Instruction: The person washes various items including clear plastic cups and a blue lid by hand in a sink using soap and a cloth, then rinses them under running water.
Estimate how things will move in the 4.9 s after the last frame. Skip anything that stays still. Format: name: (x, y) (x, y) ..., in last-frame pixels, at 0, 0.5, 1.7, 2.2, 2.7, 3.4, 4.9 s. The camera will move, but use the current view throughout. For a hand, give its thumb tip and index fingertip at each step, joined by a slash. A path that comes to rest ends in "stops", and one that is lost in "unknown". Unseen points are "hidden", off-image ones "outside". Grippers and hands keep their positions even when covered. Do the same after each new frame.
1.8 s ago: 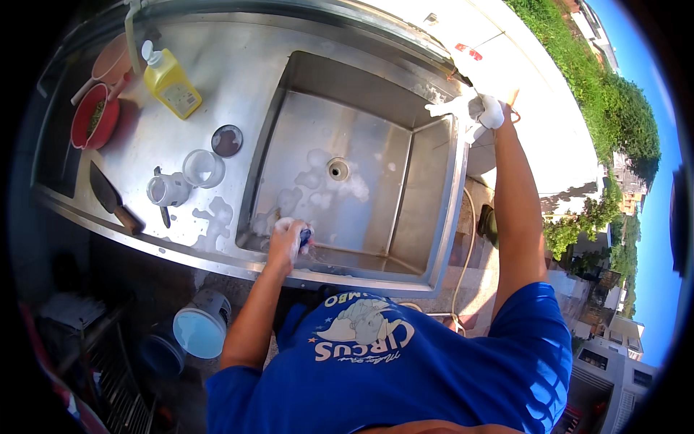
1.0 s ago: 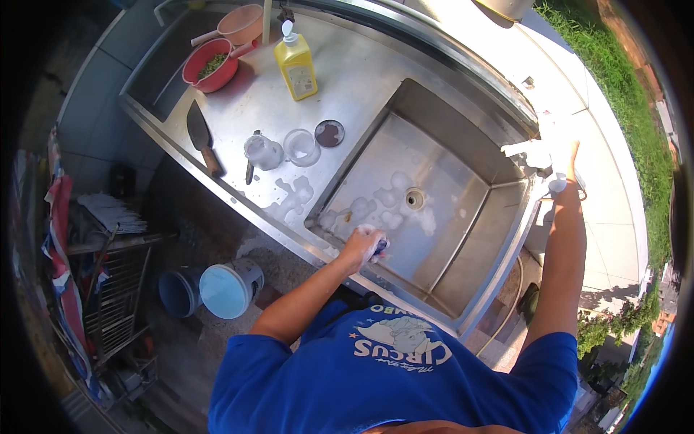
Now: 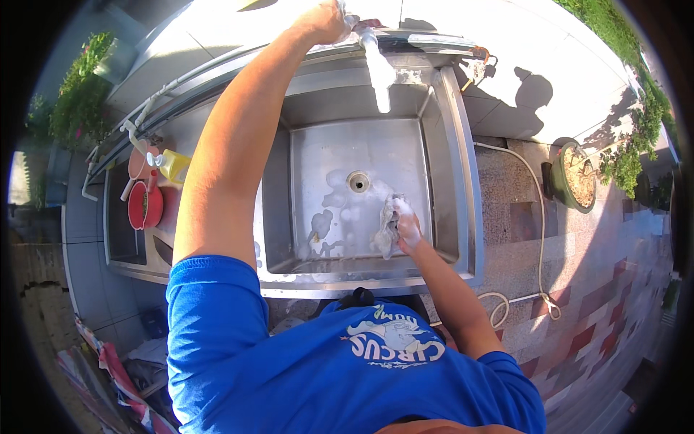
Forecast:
blue round lid: hidden hidden (296, 132) (379, 200) (392, 190) (391, 181) (363, 197)
whitish dishcloth: (387, 228) (389, 232) (368, 192) (393, 194) (408, 244) (407, 247) hidden
left hand: (347, 18)/(331, 16) (343, 23)/(346, 20) (307, 113)/(305, 116) (376, 184)/(378, 188) (384, 175)/(387, 179) (380, 168)/(387, 176) (363, 200)/(358, 191)
right hand: (394, 203)/(390, 200) (394, 207)/(386, 206) (372, 174)/(367, 177) (390, 193)/(396, 192) (409, 236)/(411, 233) (409, 240)/(413, 239) (380, 185)/(386, 193)

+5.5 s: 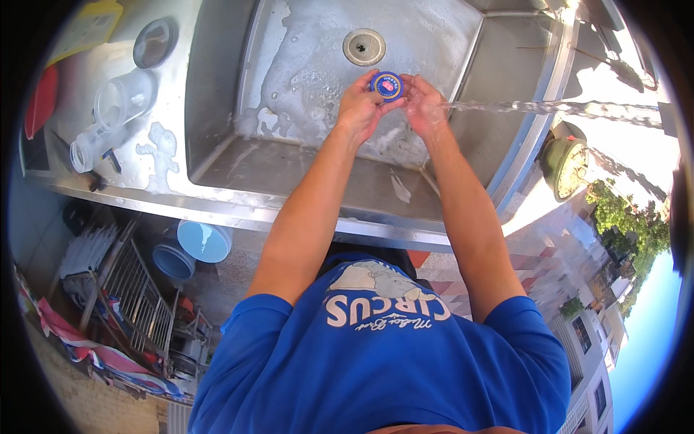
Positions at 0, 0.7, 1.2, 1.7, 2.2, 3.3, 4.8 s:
blue round lid: (387, 87) (403, 103) (403, 104) (404, 108) (404, 111) (390, 94) (346, 117)
left hand: (386, 94)/(381, 72) (403, 112)/(399, 89) (401, 118)/(400, 90) (403, 120)/(402, 96) (394, 113)/(402, 108) (399, 104)/(395, 82) (362, 135)/(353, 93)
right hand: (414, 76)/(401, 77) (418, 106)/(414, 103) (417, 108)/(410, 105) (417, 111)/(411, 108) (415, 102)/(405, 101) (396, 100)/(395, 87) (391, 129)/(384, 114)

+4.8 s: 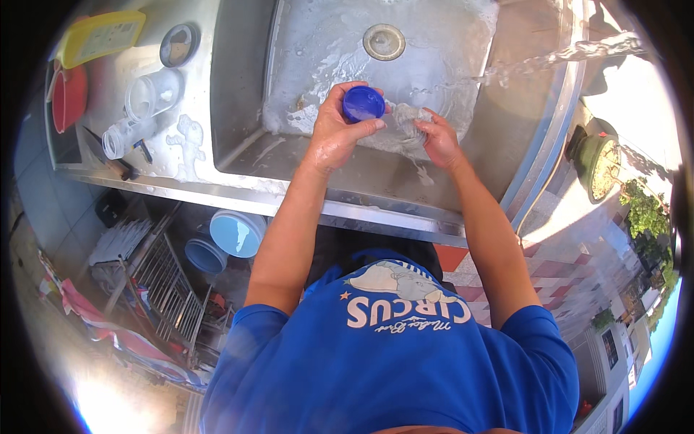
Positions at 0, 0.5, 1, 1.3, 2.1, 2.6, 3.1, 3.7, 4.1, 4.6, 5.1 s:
blue round lid: (363, 104) (353, 112) (367, 122) (363, 109) (353, 111) (352, 114) (369, 117) (362, 136) (363, 106) (364, 106) (367, 112)
whitish dishcloth: (406, 125) (403, 131) (370, 134) (369, 122) (365, 135) (385, 130) (380, 122) (366, 124) (376, 153) (371, 147) (373, 126)
left hand: (380, 120)/(369, 81) (357, 130)/(362, 92) (356, 97)/(378, 106) (355, 91)/(376, 98) (352, 90)/(375, 95) (340, 82)/(361, 91) (352, 84)/(384, 94) (365, 102)/(382, 110) (354, 85)/(375, 93) (359, 86)/(379, 96) (364, 92)/(383, 101)
right hand: (415, 119)/(408, 106) (420, 111)/(400, 101) (371, 156)/(364, 131) (366, 139)/(364, 121) (366, 126)/(356, 123) (400, 127)/(392, 122) (395, 106)/(393, 107) (383, 150)/(362, 132) (362, 139)/(353, 127) (364, 133)/(355, 130) (385, 148)/(378, 133)

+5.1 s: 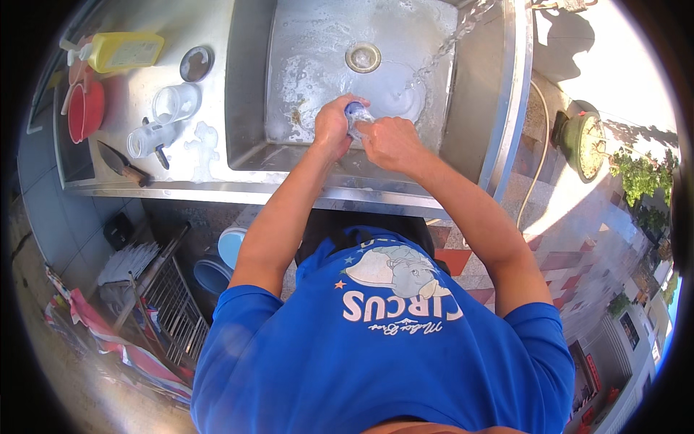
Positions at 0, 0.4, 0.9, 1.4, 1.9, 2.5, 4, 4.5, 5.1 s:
blue round lid: (355, 113) (357, 114) (355, 106) (357, 114) (360, 119) (354, 104) (403, 85) (399, 81) (399, 92)
whitish dishcloth: (361, 124) (357, 128) (364, 134) (360, 124) (359, 123) (365, 138) (428, 143) (427, 137) (430, 141)
left hand: (351, 97)/(367, 103) (354, 98)/(374, 103) (349, 94)/(369, 96) (349, 94)/(371, 99) (358, 101)/(375, 106) (347, 91)/(367, 95) (392, 69)/(404, 76) (394, 68)/(403, 74) (387, 68)/(390, 81)
right hand: (373, 140)/(366, 131) (368, 136)/(352, 128) (360, 125)/(355, 120) (369, 134)/(357, 131) (369, 136)/(357, 131) (359, 122)/(349, 119) (427, 156)/(429, 145) (420, 156)/(422, 147) (430, 157)/(433, 145)

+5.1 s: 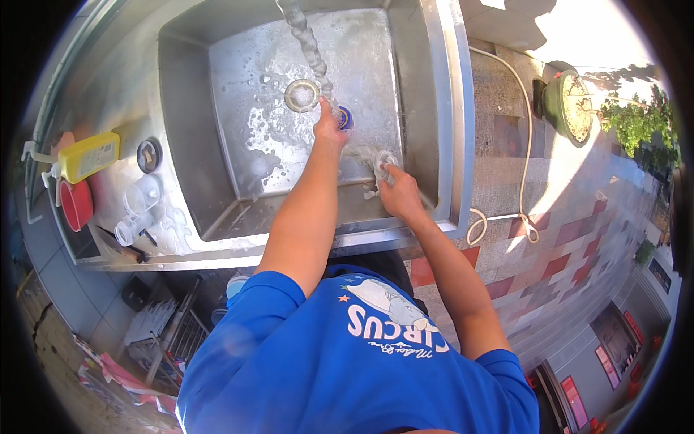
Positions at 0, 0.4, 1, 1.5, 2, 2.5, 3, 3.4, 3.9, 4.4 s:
blue round lid: (344, 117) (336, 115) (334, 100) (333, 88) (340, 98) (348, 108) (345, 106) (351, 112) (373, 139) (409, 199)
small clear plastic jar: (132, 227) (132, 227) (132, 227) (132, 227) (132, 227) (132, 227) (133, 226) (132, 243) (320, 126) (339, 120)
left hand: (322, 98)/(333, 108) (341, 115)/(338, 111) (340, 102)/(353, 112) (323, 96)/(330, 99) (342, 94)/(345, 99) (221, 171)/(209, 171) (132, 216)/(123, 235) (134, 231)/(126, 245) (332, 138)/(306, 119) (353, 132)/(327, 108)
right hand: (383, 181)/(385, 166) (385, 172)/(386, 158) (345, 97)/(342, 104) (337, 86)/(331, 94) (357, 92)/(339, 96) (344, 88)/(339, 94) (353, 87)/(336, 94) (355, 92)/(344, 94) (363, 132)/(367, 125) (398, 200)/(405, 185)

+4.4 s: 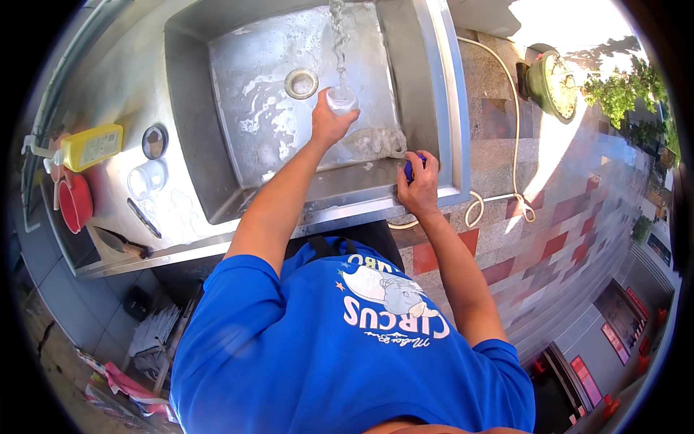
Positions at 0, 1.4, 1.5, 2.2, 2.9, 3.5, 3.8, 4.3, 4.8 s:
small clear plastic jar: (342, 102) (335, 102) (337, 103) (340, 101) (340, 104) (319, 110) (334, 109) (342, 102) (341, 103)
left hand: (356, 111)/(330, 91) (316, 90)/(330, 82) (316, 90)/(331, 82) (354, 115)/(332, 92) (357, 113)/(330, 94) (306, 96)/(325, 98) (347, 115)/(334, 104) (349, 117)/(330, 90) (354, 116)/(333, 93)

